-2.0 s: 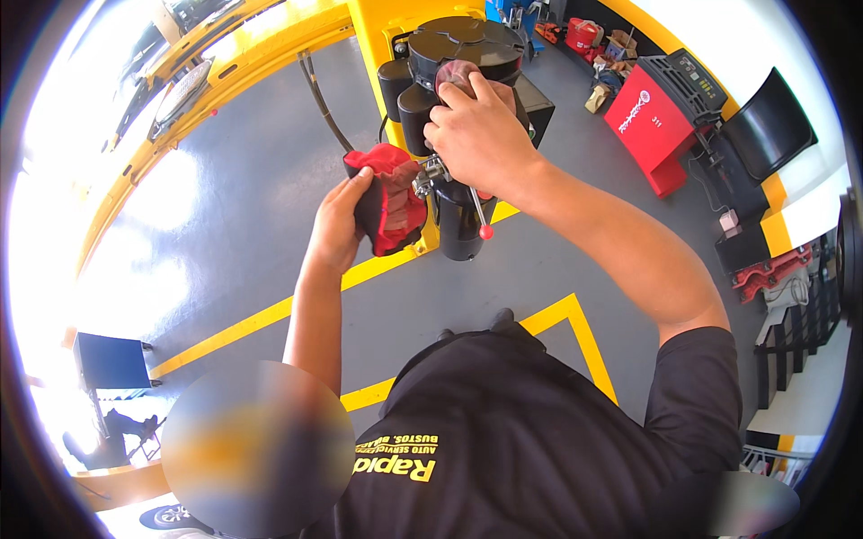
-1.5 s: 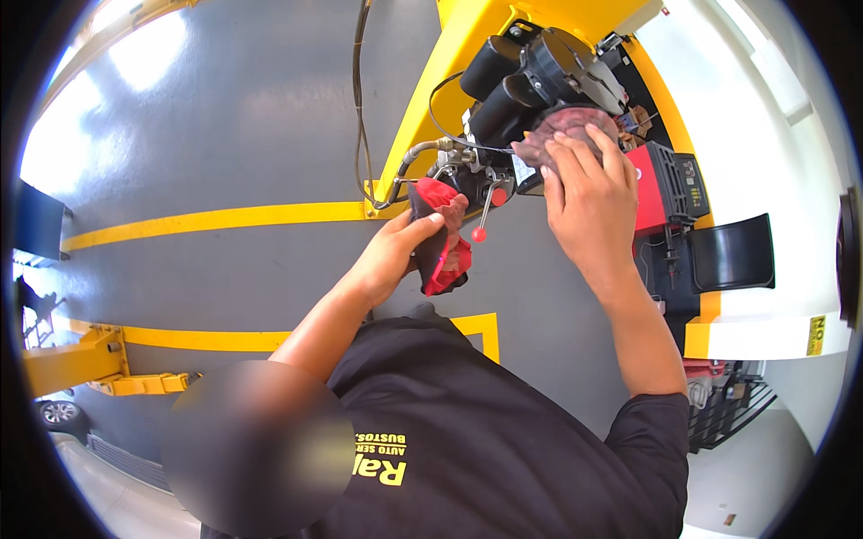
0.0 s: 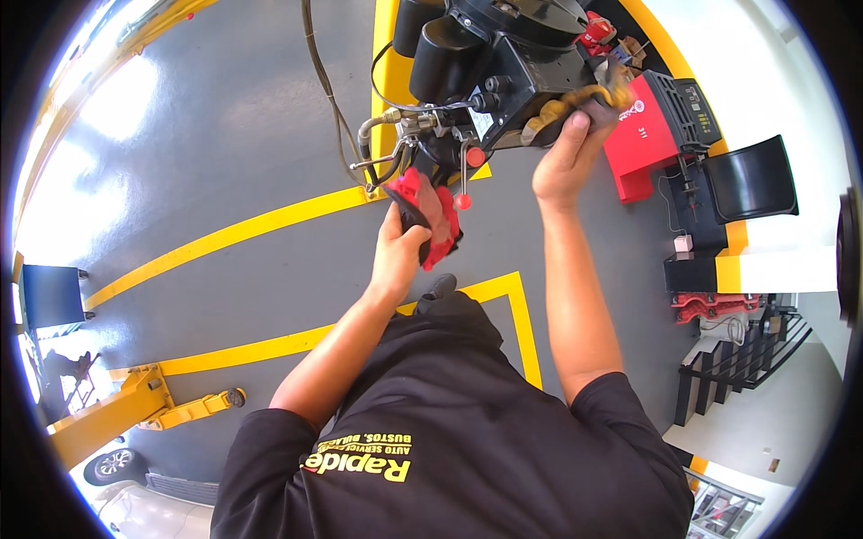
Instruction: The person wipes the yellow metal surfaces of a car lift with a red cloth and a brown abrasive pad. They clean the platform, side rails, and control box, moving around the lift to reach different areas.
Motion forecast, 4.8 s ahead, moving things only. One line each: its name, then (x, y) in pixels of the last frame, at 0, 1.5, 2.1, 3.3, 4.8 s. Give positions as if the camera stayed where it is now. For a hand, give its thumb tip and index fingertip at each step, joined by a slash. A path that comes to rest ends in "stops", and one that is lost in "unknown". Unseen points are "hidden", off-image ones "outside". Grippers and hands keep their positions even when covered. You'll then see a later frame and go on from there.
red and black cloth: (426, 216) (539, 61) (355, 131) (363, 55) outside
round brown abrasive pad: (577, 108) (559, 104) outside (580, 28) (495, 66)
left hand: (425, 230)/(421, 194) (552, 96)/(539, 67) (278, 153)/(299, 101) (365, 20)/(359, 31) outside
right hand: (578, 116)/(598, 91) (576, 87)/(549, 83) outside outside/(566, 8) (496, 69)/(481, 64)

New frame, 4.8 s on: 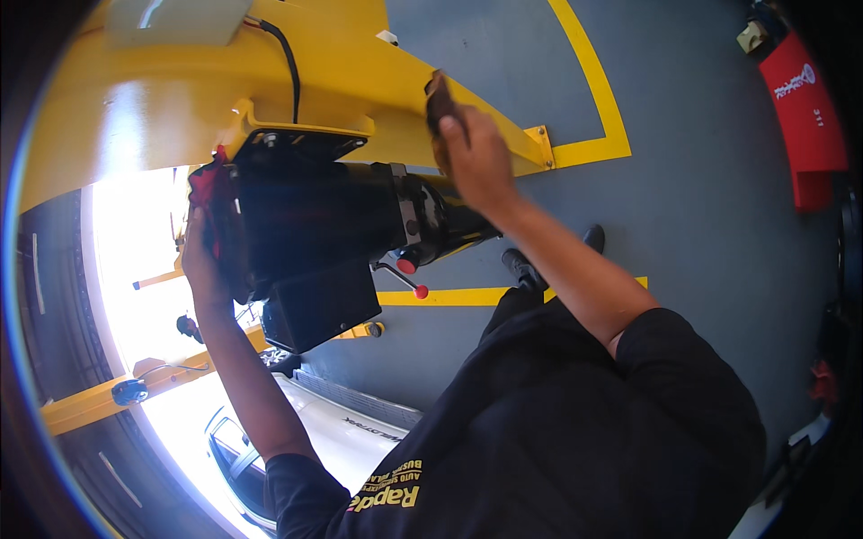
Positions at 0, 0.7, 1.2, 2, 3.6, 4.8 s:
red and black cloth: (205, 186) (188, 190) hidden hidden (302, 297) (488, 334)
round brown abrasive pad: (441, 121) (419, 205) (491, 178) (510, 202) (521, 297) (515, 357)
left hand: (192, 212)/(209, 199) (198, 231)/(200, 212) (193, 232)/(191, 217) (200, 236)/(195, 218) (285, 308)/(289, 286) (478, 324)/(506, 315)
right hand: (427, 140)/(428, 123) (432, 191)/(422, 176) (490, 180)/(485, 179) (514, 187)/(511, 181) (528, 296)/(529, 281) (496, 333)/(494, 318)

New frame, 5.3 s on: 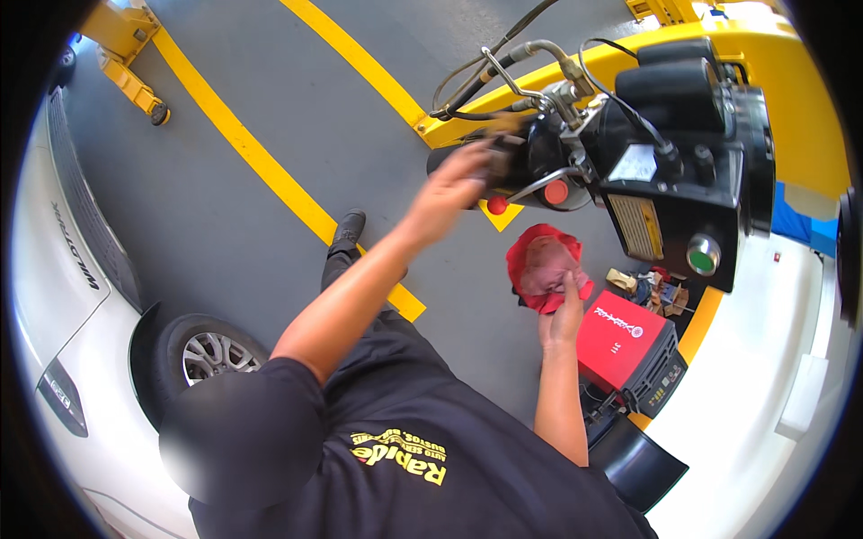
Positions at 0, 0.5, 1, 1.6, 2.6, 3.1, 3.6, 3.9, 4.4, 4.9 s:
red and black cloth: (546, 267) (543, 262) (563, 250) (557, 262) (511, 231) (713, 262) (698, 79) (663, 142) (696, 221) (757, 288)
round brown abrasive pad: (499, 155) (548, 155) (473, 143) (496, 146) (469, 159) (431, 58) (548, 169) (457, 153) (466, 58) (425, 25)
left hand: (476, 185)/(496, 157) (540, 180)/(557, 142) (476, 152)/(481, 137) (493, 149)/(498, 136) (466, 159)/(471, 150) (391, 70)/(406, 23) (516, 181)/(513, 147) (439, 115)/(481, 108) (421, 10)/(479, 11) (383, 14)/outside
right hand: (567, 272)/(563, 258) (566, 266)/(564, 258) (600, 229)/(595, 222) (591, 243)/(587, 235) (535, 228)/(533, 223) (714, 278)/(708, 242) (627, 130)/(633, 82) (592, 234)/(598, 191) (626, 226)/(669, 174) (765, 294)/(793, 248)

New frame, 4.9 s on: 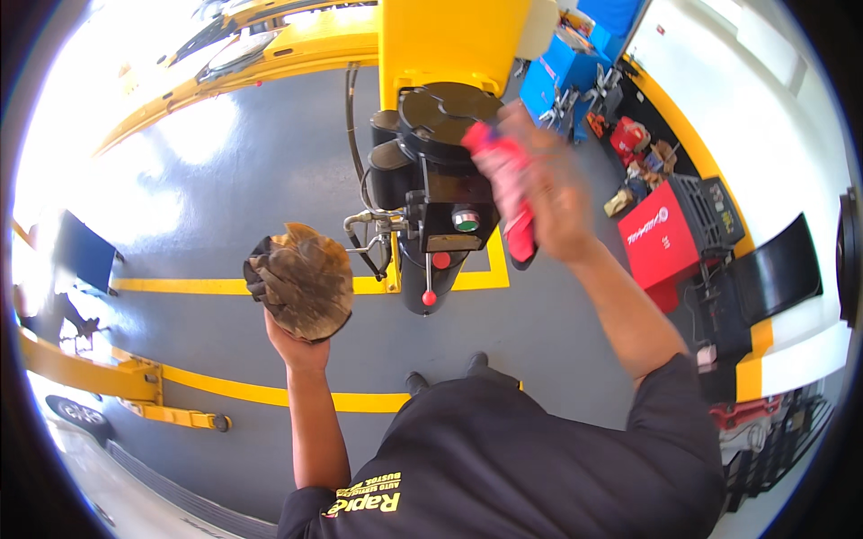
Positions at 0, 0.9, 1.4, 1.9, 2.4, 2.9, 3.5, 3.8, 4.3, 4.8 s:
red and black cloth: (504, 186) (410, 124) (407, 112) (423, 147) (496, 122) (481, 165) (463, 168) (483, 194) (515, 246) (447, 262)
round brown abrasive pad: (301, 282) (354, 274) (363, 299) (340, 296) (314, 326) (347, 296) (345, 312) (342, 323) (350, 333) (342, 337)
left hand: (284, 297)/(281, 266) (366, 310)/(331, 271) (338, 307)/(345, 279) (312, 301)/(324, 267) (281, 329)/(297, 297) (315, 296)/(335, 265) (322, 317)/(332, 290) (350, 344)/(325, 308) (313, 342)/(333, 321) (305, 337)/(327, 319)
right hand: (514, 178)/(494, 133) (389, 118)/(408, 104) (388, 117)/(406, 89) (428, 155)/(421, 133) (516, 109)/(486, 116) (491, 157)/(472, 156) (479, 146)/(460, 156) (489, 192)/(466, 196) (529, 232)/(506, 226) (444, 268)/(440, 256)

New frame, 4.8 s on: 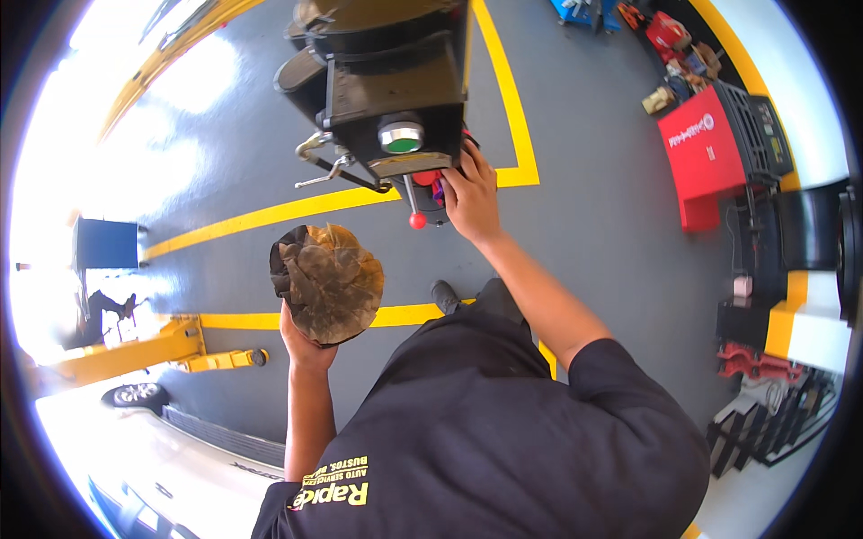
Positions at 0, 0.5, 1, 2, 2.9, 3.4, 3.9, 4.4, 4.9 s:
red and black cloth: (450, 172) (430, 160) (453, 160) (444, 55) outside (447, 69) outside outside hidden
round brown abrasive pad: (328, 283) (324, 283) (323, 289) (331, 278) (496, 226) (514, 169) (512, 112) (535, 116) (533, 112)
left hand: (285, 293)/(308, 265) (303, 299)/(303, 262) (286, 297)/(309, 271) (293, 277)/(321, 256) (467, 216)/(485, 219) (487, 149)/(503, 155) (483, 103)/(500, 114) (517, 124)/(518, 115) (518, 121)/(513, 112)
right hand: (446, 180)/(440, 165) (435, 171)/(421, 153) (461, 157)/(449, 143) (440, 66)/(444, 37) (494, 17)/outside (487, 83)/(453, 70) outside outside unknown

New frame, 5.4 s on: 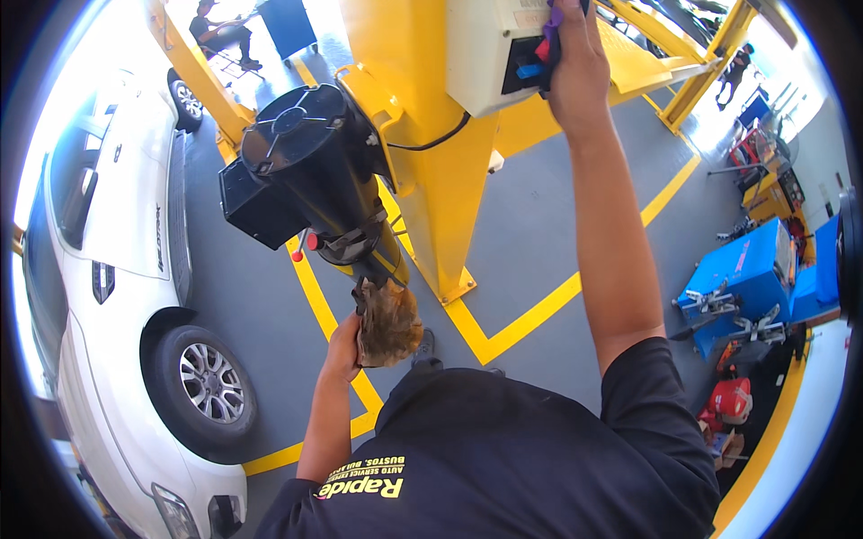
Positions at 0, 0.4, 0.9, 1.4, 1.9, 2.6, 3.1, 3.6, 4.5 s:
red and black cloth: (550, 49) (476, 145) (474, 99) (478, 97) (469, 110) (434, 203) (455, 168) (497, 186) (589, 268)
round brown abrasive pad: (387, 321) (406, 302) (358, 312) (374, 280) (393, 298) (351, 313) (343, 306) (364, 298) (572, 258)
left hand: (357, 313)/(377, 310) (380, 285)/(400, 286) (337, 290)/(350, 296) (354, 254)/(363, 262) (380, 273)/(390, 281) (336, 286)/(344, 292) (328, 277)/(339, 287) (353, 271)/(363, 279) (555, 231)/(571, 244)
right hand: (556, 4)/outside (487, 155)/(492, 125) (474, 106)/(495, 85) (475, 105)/(500, 75) (481, 108)/(478, 88) (400, 209)/(440, 185) (408, 172)/(459, 146) (504, 181)/(503, 173) (604, 245)/(592, 248)

